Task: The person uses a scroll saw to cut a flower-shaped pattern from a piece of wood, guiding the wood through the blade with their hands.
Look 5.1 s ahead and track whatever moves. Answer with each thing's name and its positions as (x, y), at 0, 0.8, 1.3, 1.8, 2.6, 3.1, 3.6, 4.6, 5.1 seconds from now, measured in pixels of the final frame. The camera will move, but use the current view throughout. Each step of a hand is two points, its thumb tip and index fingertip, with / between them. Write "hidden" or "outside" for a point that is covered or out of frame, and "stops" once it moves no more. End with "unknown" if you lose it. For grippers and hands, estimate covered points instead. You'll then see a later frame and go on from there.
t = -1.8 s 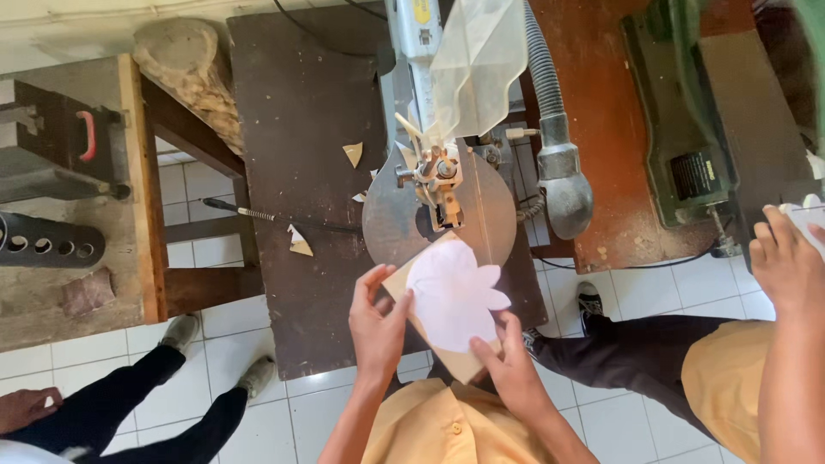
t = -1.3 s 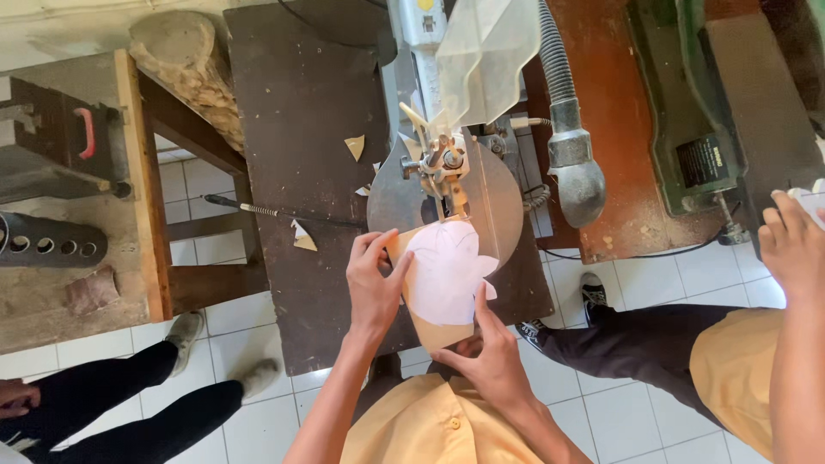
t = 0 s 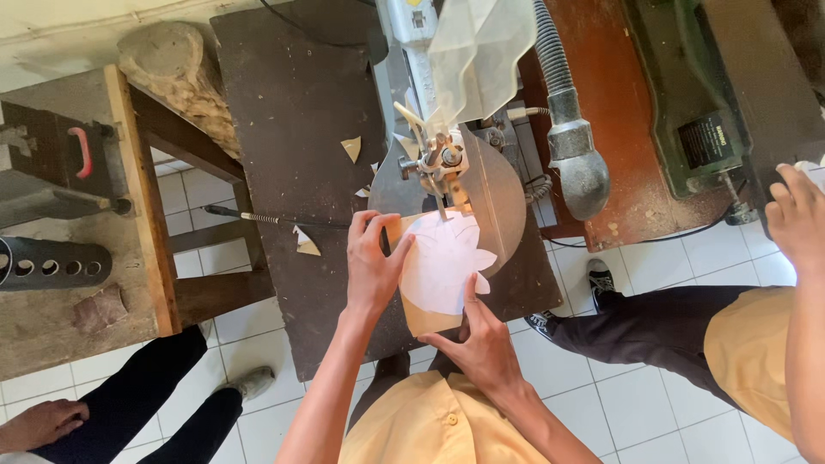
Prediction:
wood piece with white paper flower pattern: (440, 268) (439, 264) (437, 261) (435, 257) (435, 252) (437, 249) (437, 244) (434, 238) (432, 236)
left hand: (409, 235)/(397, 220) (410, 229)/(396, 218) (412, 225)/(395, 218) (412, 221)/(394, 213) (415, 212)/(392, 210) (414, 209)/(392, 207) (415, 203)/(393, 200) (413, 195)/(391, 193) (412, 192)/(390, 188)
right hand: (423, 339)/(475, 270) (423, 334)/(474, 267) (423, 333)/(470, 262) (424, 329)/(471, 258) (424, 324)/(467, 255) (422, 319)/(466, 253) (422, 313)/(466, 249) (415, 306)/(460, 240) (414, 302)/(457, 239)

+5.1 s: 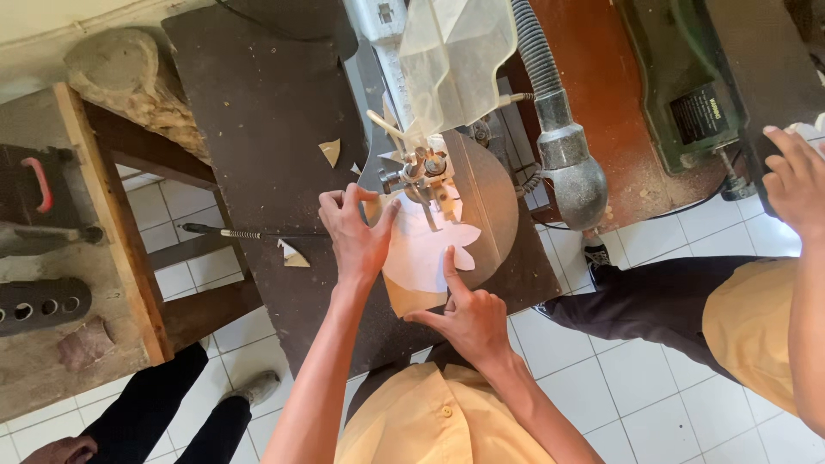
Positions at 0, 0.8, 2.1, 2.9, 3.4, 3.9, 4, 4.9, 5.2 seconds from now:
wood piece with white paper flower pattern: (421, 249) (429, 287) (481, 278) (458, 280) stops
left hand: (396, 204)/(372, 203) (393, 252)/(375, 257) (454, 326)/(422, 282) (417, 289)/(396, 258) (414, 282)/(396, 250) stops
right hand: (408, 319)/(448, 248) (432, 367)/(454, 290) (529, 244)/(526, 236) (504, 294)/(508, 284) (501, 293)/(506, 284) stops

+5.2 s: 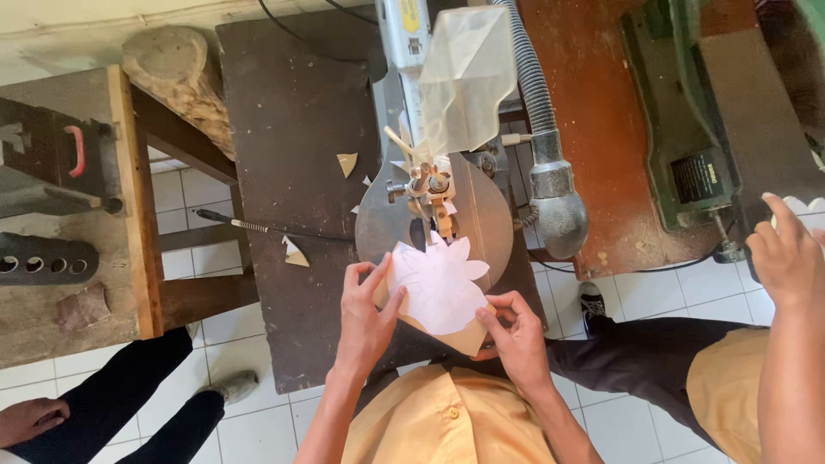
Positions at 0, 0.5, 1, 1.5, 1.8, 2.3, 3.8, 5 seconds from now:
wood piece with white paper flower pattern: (440, 291) (438, 290) (438, 289) (439, 288) (440, 290) (445, 293) (450, 283) (467, 276)
left hand: (400, 288)/(387, 256) (399, 286)/(386, 253) (399, 287)/(386, 255) (400, 286)/(388, 254) (401, 286)/(388, 254) (407, 294)/(391, 259) (421, 321)/(401, 258) (448, 320)/(412, 268)
right hand: (480, 312)/(486, 308) (478, 310)/(486, 306) (480, 309)/(486, 306) (479, 310)/(486, 305) (480, 310)/(487, 306) (487, 311)/(492, 307) (496, 296)/(499, 289) (516, 273)/(514, 263)

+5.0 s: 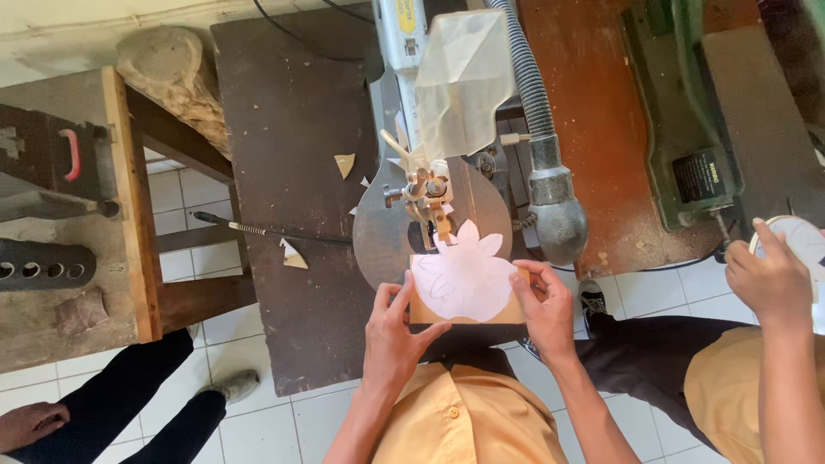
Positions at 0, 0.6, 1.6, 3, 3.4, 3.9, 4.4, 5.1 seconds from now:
wood piece with white paper flower pattern: (465, 280) (469, 275) (471, 272) (471, 269) (471, 268) (472, 268) (471, 279) (457, 300)
left hand: (447, 325)/(410, 272) (451, 325)/(417, 274) (455, 323)/(422, 275) (457, 321)/(423, 275) (458, 320)/(422, 273) (458, 319)/(422, 272) (451, 330)/(421, 280) (408, 317)/(390, 293)
right hand: (514, 277)/(513, 267) (517, 266)/(513, 258) (521, 260)/(516, 252) (522, 255)/(519, 245) (521, 253)/(518, 243) (521, 253)/(519, 243) (521, 267)/(516, 260) (501, 307)/(500, 323)

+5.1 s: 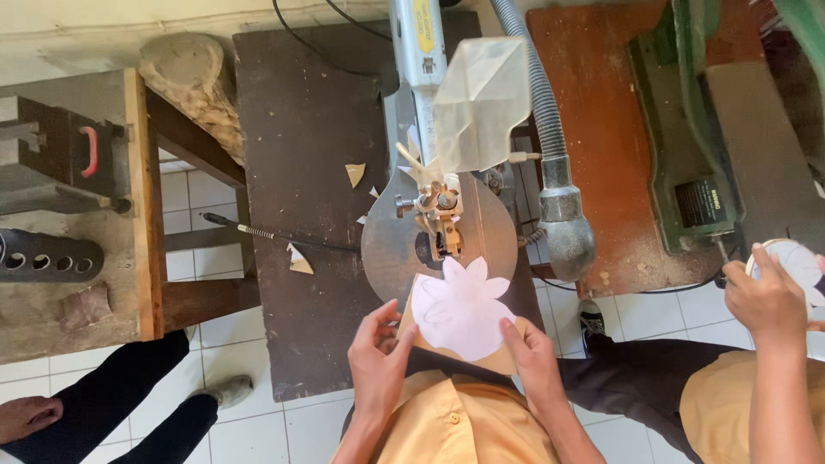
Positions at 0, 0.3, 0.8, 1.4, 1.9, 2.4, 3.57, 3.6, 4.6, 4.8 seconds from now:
left hand: (413, 327)/(396, 303) (410, 314)/(404, 298) (407, 305)/(403, 287) stops
right hand: (504, 323)/(503, 338) (500, 319)/(495, 335) (498, 310)/(493, 322) stops

